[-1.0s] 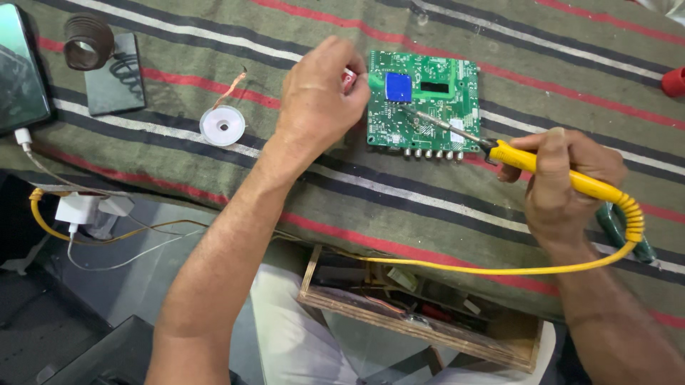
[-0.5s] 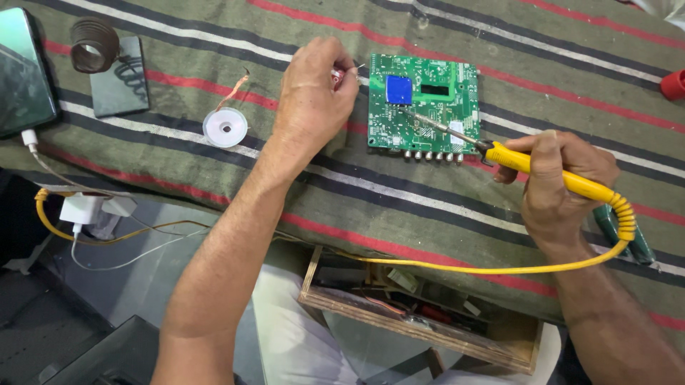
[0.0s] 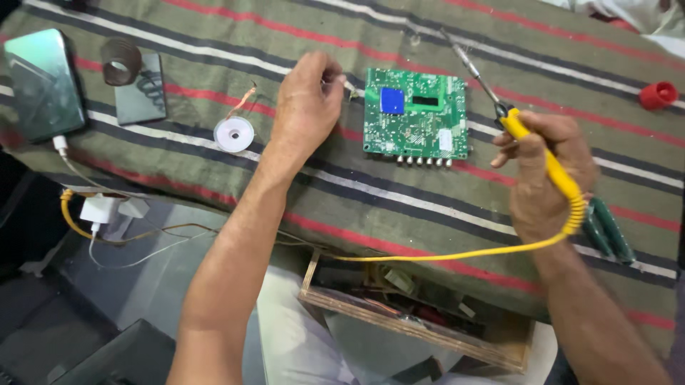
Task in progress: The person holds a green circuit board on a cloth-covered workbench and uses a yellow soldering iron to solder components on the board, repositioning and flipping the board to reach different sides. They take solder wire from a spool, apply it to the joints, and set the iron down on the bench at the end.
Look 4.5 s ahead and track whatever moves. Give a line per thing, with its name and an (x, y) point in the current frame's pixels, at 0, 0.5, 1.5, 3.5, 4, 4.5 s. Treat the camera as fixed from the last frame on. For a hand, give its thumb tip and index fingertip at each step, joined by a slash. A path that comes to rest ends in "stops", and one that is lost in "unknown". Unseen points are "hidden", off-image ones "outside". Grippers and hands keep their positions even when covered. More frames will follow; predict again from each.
yellow soldering iron: (518, 127) (478, 142) (162, 175) (144, 104) stops
left hand: (342, 76)/(334, 70) (332, 165)/(324, 141) (164, 196)/(124, 188) unknown
right hand: (531, 138)/(523, 128) (460, 156)/(485, 133) (410, 205)/(413, 192) (625, 206)/(620, 199) (600, 207)/(598, 197) (647, 146)/(645, 131)

